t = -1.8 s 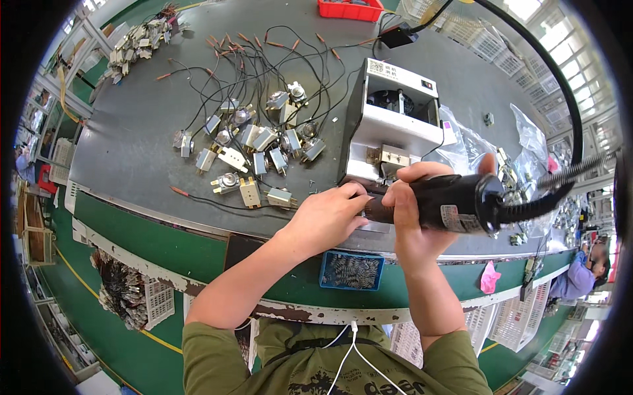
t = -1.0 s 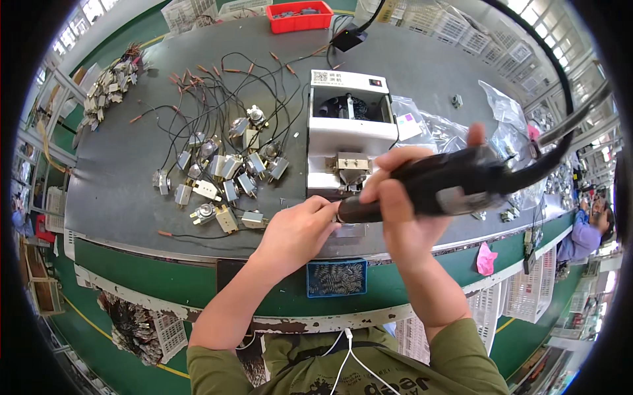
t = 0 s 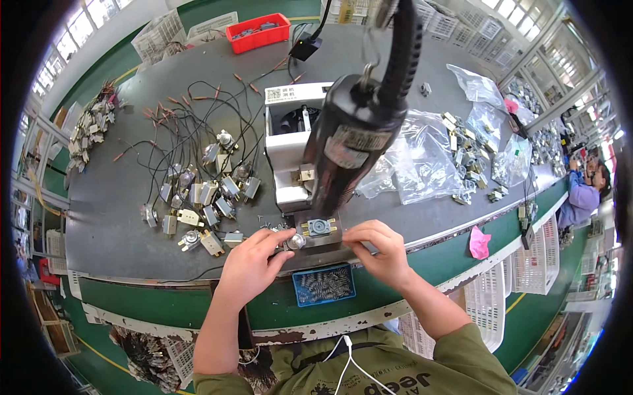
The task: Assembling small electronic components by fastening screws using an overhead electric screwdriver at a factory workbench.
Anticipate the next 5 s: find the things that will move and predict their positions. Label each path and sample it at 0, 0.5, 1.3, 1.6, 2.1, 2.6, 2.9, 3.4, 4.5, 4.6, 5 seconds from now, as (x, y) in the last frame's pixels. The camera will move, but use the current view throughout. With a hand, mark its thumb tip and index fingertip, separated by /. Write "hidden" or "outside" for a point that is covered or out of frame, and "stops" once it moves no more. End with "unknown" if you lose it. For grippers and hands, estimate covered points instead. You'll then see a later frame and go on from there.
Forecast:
right hand: (352, 242)/(350, 235) (390, 210)/(383, 214) (417, 222)/(418, 213) (364, 277)/(362, 267) (337, 292)/(332, 280) (389, 181)/(380, 170) (387, 176)/(383, 171) (389, 178)/(383, 169) (342, 240)/(339, 232) (334, 236)/(334, 230) (324, 226)/(326, 222)

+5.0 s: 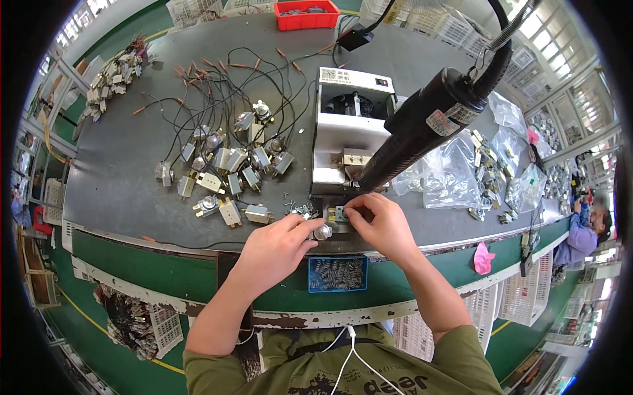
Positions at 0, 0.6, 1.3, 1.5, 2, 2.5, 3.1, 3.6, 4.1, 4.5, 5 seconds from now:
black electric screwdriver: (425, 126) (425, 126) (425, 126) (425, 126) (453, 148) (456, 171) (429, 190) (419, 186) (414, 186) (411, 186) (415, 183)
metal thermostat switch with black lead: (322, 232) (324, 232) (341, 235) (333, 228) (351, 213) (350, 214) (346, 214) (345, 215) (346, 215) hidden hidden
left hand: (314, 244)/(320, 224) (316, 246)/(323, 224) (331, 254)/(337, 227) (325, 243)/(333, 215) (341, 222)/(345, 204) (342, 224)/(344, 206) stops
right hand: (350, 213)/(352, 209) (357, 213)/(356, 205) (343, 249)/(341, 212) (371, 229)/(381, 195) (388, 165)/(451, 84) (530, 202)/(461, 89) (386, 184)/(471, 128) (372, 182)/(451, 125) (366, 185)/(444, 112) (359, 193)/(438, 109) (372, 181)/(443, 111)

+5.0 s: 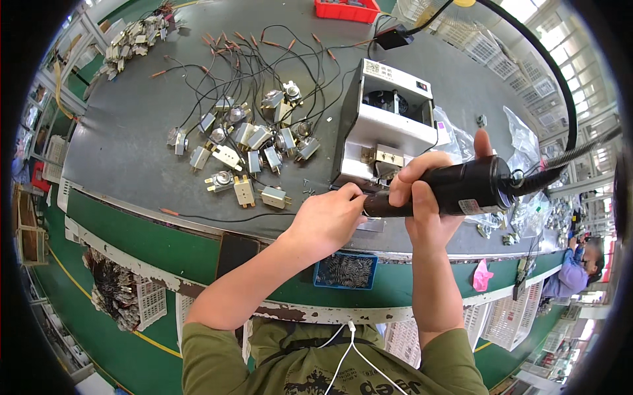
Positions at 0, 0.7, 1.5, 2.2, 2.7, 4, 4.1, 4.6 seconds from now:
black electric screwdriver: (447, 190) (441, 192) (430, 184) (420, 183) (478, 168) (469, 155) (472, 158) (463, 162)
right hand: (411, 180)/(484, 125) (396, 190)/(474, 118) (384, 176)/(438, 118) (368, 182)/(443, 116) (461, 145)/(530, 117) (432, 133)/(496, 100) (435, 133)/(500, 101) (417, 143)/(490, 102)

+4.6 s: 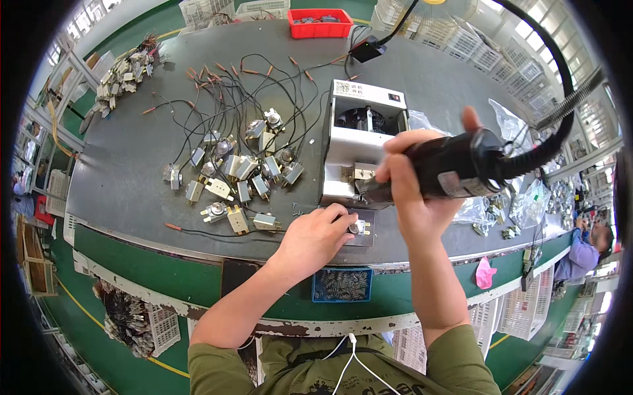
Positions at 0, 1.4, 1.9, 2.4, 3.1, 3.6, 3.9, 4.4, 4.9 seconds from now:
black electric screwdriver: (440, 169) (438, 199) (434, 199) (424, 197) (425, 153) stops
metal thermostat switch with black lead: (358, 227) (358, 227) (356, 226) (355, 227) (135, 259) hidden hidden hidden hidden
metal thermostat switch with black lead: (265, 222) (265, 222) (265, 222) (265, 222) (265, 222) (265, 222) (265, 222) (296, 248) (422, 269)
left hand: (350, 239)/(354, 219) (351, 238)/(352, 219) (351, 238)/(353, 219) (349, 238)/(354, 219) (141, 273)/(133, 262) (151, 310)/(138, 307) (225, 220)/(219, 198) (281, 255)/(287, 233) (287, 287)/(300, 274)
right hand: (384, 160)/(456, 106) (396, 192)/(466, 135) (386, 199)/(445, 141) (379, 197)/(432, 139) (462, 202)/(506, 170) (452, 217)/(485, 191) (433, 247)/(469, 225) (309, 289)/(300, 243) (415, 278)/(405, 259)

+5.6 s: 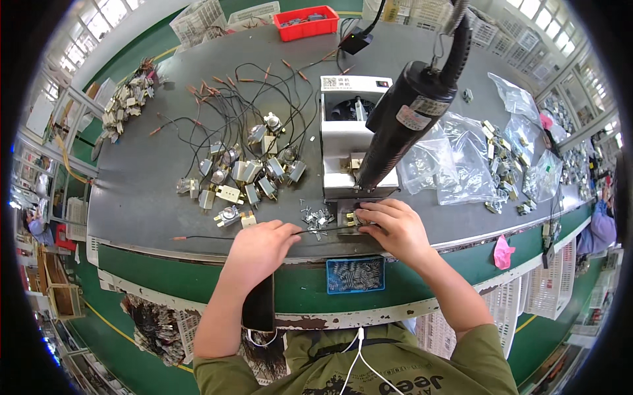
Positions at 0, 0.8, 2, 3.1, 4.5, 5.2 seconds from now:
black electric screwdriver: (405, 120) (405, 120) (444, 187) (433, 176) (421, 181) (417, 181)
left hand: (297, 239)/(297, 230) (352, 229)/(358, 214) (358, 228)/(360, 214) (356, 228)/(359, 216) (353, 227)/(350, 211) (357, 225)/(350, 209)
right hand: (362, 230)/(360, 212) (380, 214)/(384, 195) (402, 190)/(475, 110) (377, 191)/(419, 115) (366, 187)/(439, 112) (359, 187)/(423, 109)

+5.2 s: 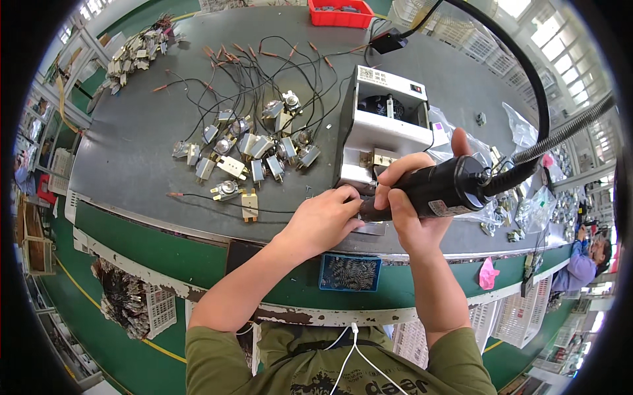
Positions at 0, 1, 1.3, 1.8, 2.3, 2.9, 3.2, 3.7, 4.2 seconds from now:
black electric screwdriver: (430, 191) (457, 189) (458, 151) (458, 151) (458, 151) (458, 151) (458, 151) (458, 151) (448, 158)
metal thermostat switch with black lead: hidden (364, 211) (342, 211) (340, 220) (339, 222) (353, 229) (366, 232) (365, 223) (368, 214)
left hand: (359, 223)/(356, 206) (358, 221)/(361, 203) (335, 223)/(342, 200) (331, 232)/(337, 211) (331, 235)/(336, 212) (342, 240)/(352, 219) (352, 248)/(364, 223) (350, 240)/(360, 218) (357, 222)/(365, 204)
right hand: (387, 186)/(465, 125) (420, 186)/(500, 142) (427, 197)/(497, 194) (377, 231)/(380, 222) (421, 207)/(422, 202) (402, 227)/(407, 205) (364, 245)/(368, 211) (383, 231)/(388, 202) (406, 163)/(473, 99)

